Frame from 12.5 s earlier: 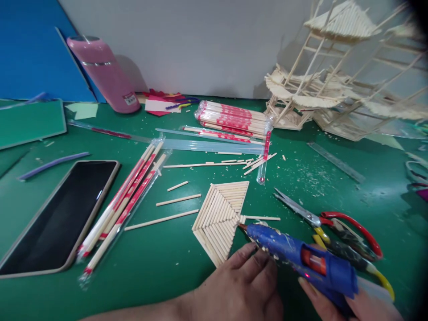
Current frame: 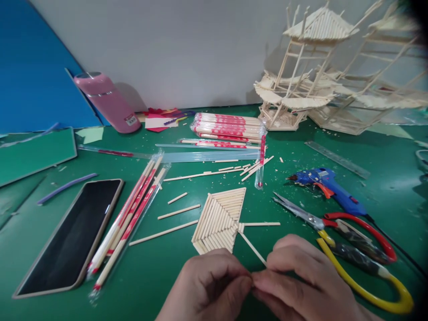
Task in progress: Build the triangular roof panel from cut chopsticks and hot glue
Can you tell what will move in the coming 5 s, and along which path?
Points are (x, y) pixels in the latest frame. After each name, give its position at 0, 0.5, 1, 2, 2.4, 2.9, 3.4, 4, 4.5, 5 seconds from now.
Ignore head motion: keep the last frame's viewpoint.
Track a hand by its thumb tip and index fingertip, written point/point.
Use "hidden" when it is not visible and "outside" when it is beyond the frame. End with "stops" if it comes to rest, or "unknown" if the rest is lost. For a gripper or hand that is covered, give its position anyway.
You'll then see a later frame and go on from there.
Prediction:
left hand: (248, 278)/(250, 298) (238, 264)/(246, 284) (226, 243)/(234, 246) (225, 245)/(236, 245) (225, 244)/(235, 245) (226, 247)/(235, 246) (225, 245)/(231, 248) (231, 249)/(238, 238) (241, 255)/(240, 235) (239, 253)/(240, 236)
right hand: (264, 280)/(257, 284) (253, 262)/(249, 268) (253, 240)/(245, 244) (246, 236)/(240, 240) (244, 235)/(237, 239) (245, 233)/(241, 240) (243, 235)/(237, 239) (252, 233)/(253, 238) (250, 230)/(243, 228) (251, 231)/(241, 226)

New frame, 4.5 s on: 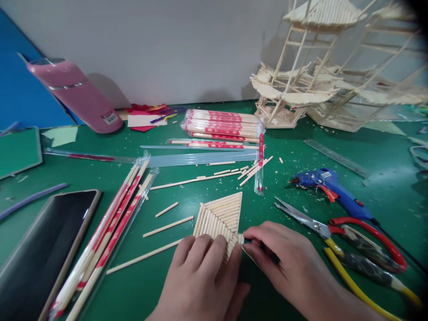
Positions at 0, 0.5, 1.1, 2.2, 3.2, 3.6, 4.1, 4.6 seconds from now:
tiny cut chopstick piece: (248, 235) (241, 241) stops
left hand: (243, 277)/(241, 251) (241, 276)/(241, 252) (238, 277)/(242, 251) (234, 275)/(241, 256) (242, 280)/(244, 248) (229, 283)/(241, 254) outside (255, 299)/(250, 261)
right hand: (252, 245)/(243, 242) (253, 246)/(242, 240) (251, 251)/(245, 241) (246, 247)/(242, 237) (281, 222)/(286, 234) (337, 204)/(335, 240) unknown

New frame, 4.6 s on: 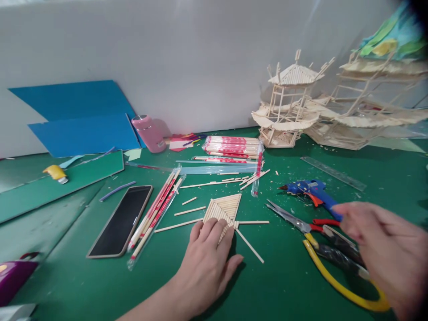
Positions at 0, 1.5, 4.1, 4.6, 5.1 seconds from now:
medium-length cut chopstick: (190, 211) (190, 211) hidden (232, 240) (302, 206)
left hand: (238, 253)/(239, 232) (234, 245)/(236, 231) (204, 233)/(212, 230) (218, 245)/(228, 247) (219, 231)/(229, 227)

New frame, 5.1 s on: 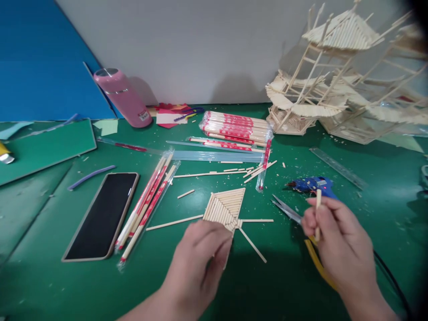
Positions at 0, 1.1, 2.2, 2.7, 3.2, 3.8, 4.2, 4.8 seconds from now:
medium-length cut chopstick: (318, 214) (241, 229) (241, 229) (241, 228) (242, 228) (241, 229) (242, 240) (258, 255)
left hand: (227, 244)/(239, 240) (226, 225)/(237, 224) (226, 225)/(237, 224) (228, 229)/(238, 228) (232, 235)/(239, 234) (229, 237)/(238, 235) (235, 243)/(243, 237) (239, 251)/(244, 256)
right hand: (316, 214)/(307, 205) (252, 232)/(245, 228) (251, 230)/(245, 229) (251, 230)/(245, 228) (251, 230)/(245, 229) (250, 230)/(244, 227) (254, 241)/(248, 241) (309, 241)/(310, 240)

